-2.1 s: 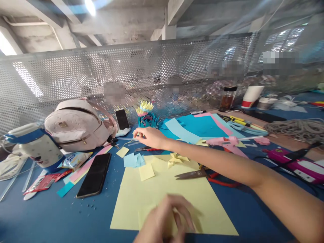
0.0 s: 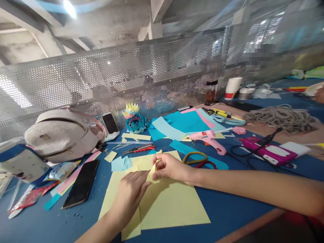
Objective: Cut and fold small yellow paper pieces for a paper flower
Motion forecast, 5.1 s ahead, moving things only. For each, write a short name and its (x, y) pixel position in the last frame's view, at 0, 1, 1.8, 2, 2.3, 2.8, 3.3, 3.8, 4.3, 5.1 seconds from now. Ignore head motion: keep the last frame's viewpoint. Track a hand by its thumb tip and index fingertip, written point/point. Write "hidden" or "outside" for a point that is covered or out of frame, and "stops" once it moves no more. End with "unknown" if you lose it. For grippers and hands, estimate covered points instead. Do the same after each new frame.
small yellow paper square: (152, 174) (155, 188) (155, 191) (156, 190) (156, 191) (156, 192) (155, 193) (152, 190) (148, 199) (152, 191)
left hand: (151, 181)/(157, 176) (149, 182)/(149, 188) (150, 191)/(154, 194) (150, 193)/(156, 196) (151, 194)/(156, 197) (154, 196)/(158, 198) (154, 194)/(159, 198) (152, 195)/(158, 197) (152, 211)/(160, 206) (143, 198)/(153, 195)
right hand: (151, 182)/(154, 167) (152, 188)/(158, 184) (161, 188)/(159, 192) (161, 190)/(161, 194) (162, 191)/(162, 195) (162, 192)/(162, 196) (165, 198)/(158, 194) (165, 184)/(175, 187) (150, 197)/(149, 197) (152, 190)/(159, 188)

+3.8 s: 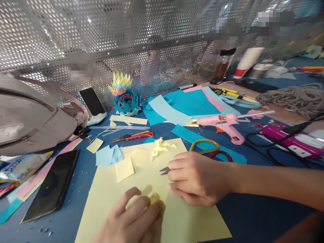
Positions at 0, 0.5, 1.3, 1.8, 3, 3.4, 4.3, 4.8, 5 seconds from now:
small yellow paper square: (153, 198) (148, 211) (154, 202) (154, 185) (159, 205) (159, 201) (157, 203) stops
left hand: (155, 212)/(162, 207) (155, 234)/(165, 219) (142, 218)/(156, 208) (135, 204)/(154, 190) (147, 193)/(143, 196) (145, 194)/(147, 194) (143, 194)/(149, 195) (147, 204)/(153, 192) (148, 205)/(150, 187)
right hand: (173, 190)/(186, 192) (152, 212)/(149, 204) (154, 199)/(162, 193) (157, 176)/(156, 174) (152, 200)/(150, 192) (154, 192)/(152, 186) (156, 187)/(151, 185) (154, 212)/(156, 194) (156, 205)/(157, 193)

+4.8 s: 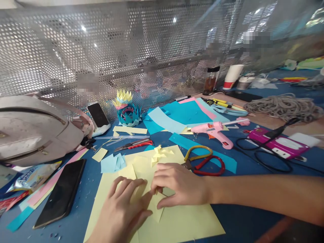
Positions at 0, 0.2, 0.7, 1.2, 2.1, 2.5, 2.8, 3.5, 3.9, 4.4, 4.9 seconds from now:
left hand: (147, 205)/(153, 194) (149, 206)/(150, 190) (141, 192)/(143, 200) (142, 196)/(147, 201) (146, 205)/(153, 208) (149, 213)/(156, 211) (148, 210)/(154, 210) (147, 213)/(155, 212) (147, 212)/(150, 218) (148, 215)/(154, 214) (145, 217)/(155, 202)
right hand: (154, 211)/(156, 195) (156, 206)/(156, 194) (154, 201)/(154, 191) (156, 191)/(157, 192) (160, 197)/(159, 200) (160, 198)/(161, 202) (160, 200)/(159, 200) (162, 198)/(157, 202) (160, 204)/(157, 205) (172, 196)/(167, 196) (168, 192)/(175, 194)

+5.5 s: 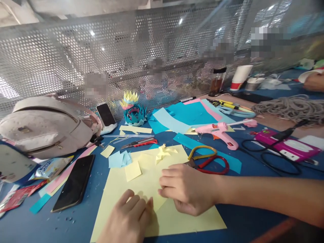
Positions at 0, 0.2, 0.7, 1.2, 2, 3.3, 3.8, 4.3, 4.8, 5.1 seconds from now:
small yellow paper square: (158, 201) (157, 201) (156, 196) (155, 197) (156, 193) (156, 195) (157, 197) stops
left hand: (147, 206)/(151, 211) (142, 205)/(147, 214) (155, 199)/(150, 195) (152, 198)/(152, 193) (149, 189)/(151, 189) (144, 208)/(155, 203) (145, 211)/(157, 207) stops
right hand: (171, 199)/(164, 195) (164, 211)/(165, 195) (158, 208)/(163, 194) (159, 189)/(164, 193) (161, 191)/(171, 193) (163, 195)/(160, 198) (166, 197)/(162, 201) (166, 198)/(163, 202) stops

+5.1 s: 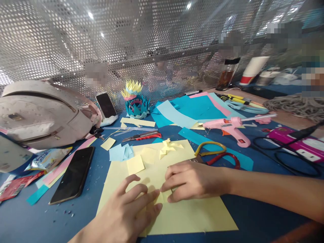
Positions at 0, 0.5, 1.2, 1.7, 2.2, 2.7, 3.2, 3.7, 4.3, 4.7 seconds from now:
small yellow paper square: (164, 196) (163, 196) (162, 198) (164, 196) (166, 194) (170, 198) (170, 202) (169, 201) (166, 196) (170, 205)
left hand: (152, 211)/(162, 206) (154, 212)/(164, 202) (149, 214)/(163, 204) (155, 207)/(160, 193) (160, 190)/(160, 188) (159, 193)/(159, 195) (157, 192)/(161, 192) (156, 191)/(157, 200) (152, 187)/(161, 196) (152, 193)/(164, 204)
right hand: (174, 198)/(170, 202) (176, 202)/(171, 201) (169, 215)/(154, 192) (171, 211)/(171, 192) (165, 211)/(168, 189) (168, 190)/(172, 193) (169, 196)/(172, 195) (168, 197)/(171, 194) (167, 185)/(166, 186) (171, 189)/(176, 191)

